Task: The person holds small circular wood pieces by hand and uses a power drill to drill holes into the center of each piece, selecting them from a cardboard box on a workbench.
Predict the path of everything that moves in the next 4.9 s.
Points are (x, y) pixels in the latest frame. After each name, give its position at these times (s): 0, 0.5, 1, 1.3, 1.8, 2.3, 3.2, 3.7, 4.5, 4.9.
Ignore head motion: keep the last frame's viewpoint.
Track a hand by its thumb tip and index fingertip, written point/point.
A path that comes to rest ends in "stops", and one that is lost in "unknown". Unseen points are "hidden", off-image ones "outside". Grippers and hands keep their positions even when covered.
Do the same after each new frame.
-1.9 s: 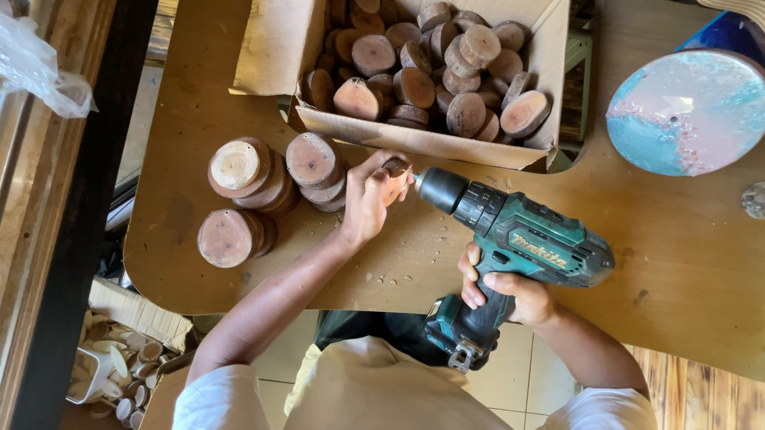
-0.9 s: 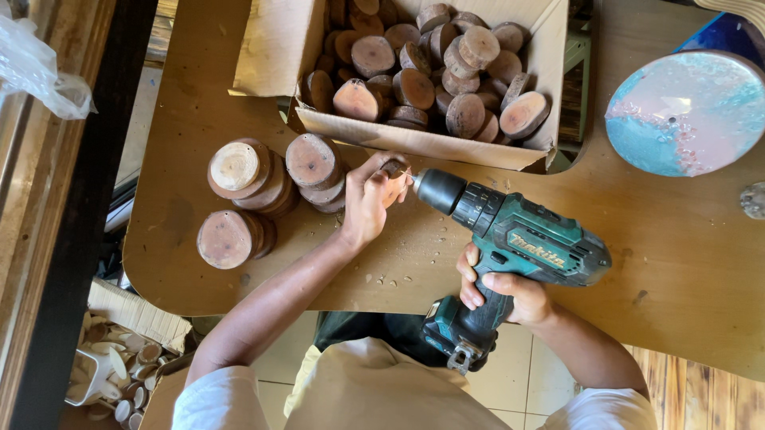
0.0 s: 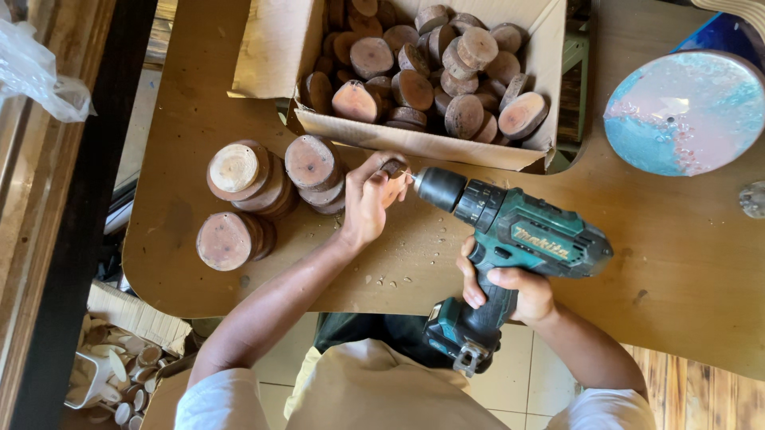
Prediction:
left hand: (387, 171)/(411, 168) (374, 171)/(409, 163) (387, 165)/(415, 152) (383, 164)/(416, 173) (389, 166)/(414, 179) (390, 175)/(415, 182) (389, 176)/(409, 179) stops
right hand: (491, 277)/(464, 256) (492, 277)/(454, 251) (501, 279)/(470, 255) (495, 284)/(467, 257) (494, 290)/(473, 269) stops

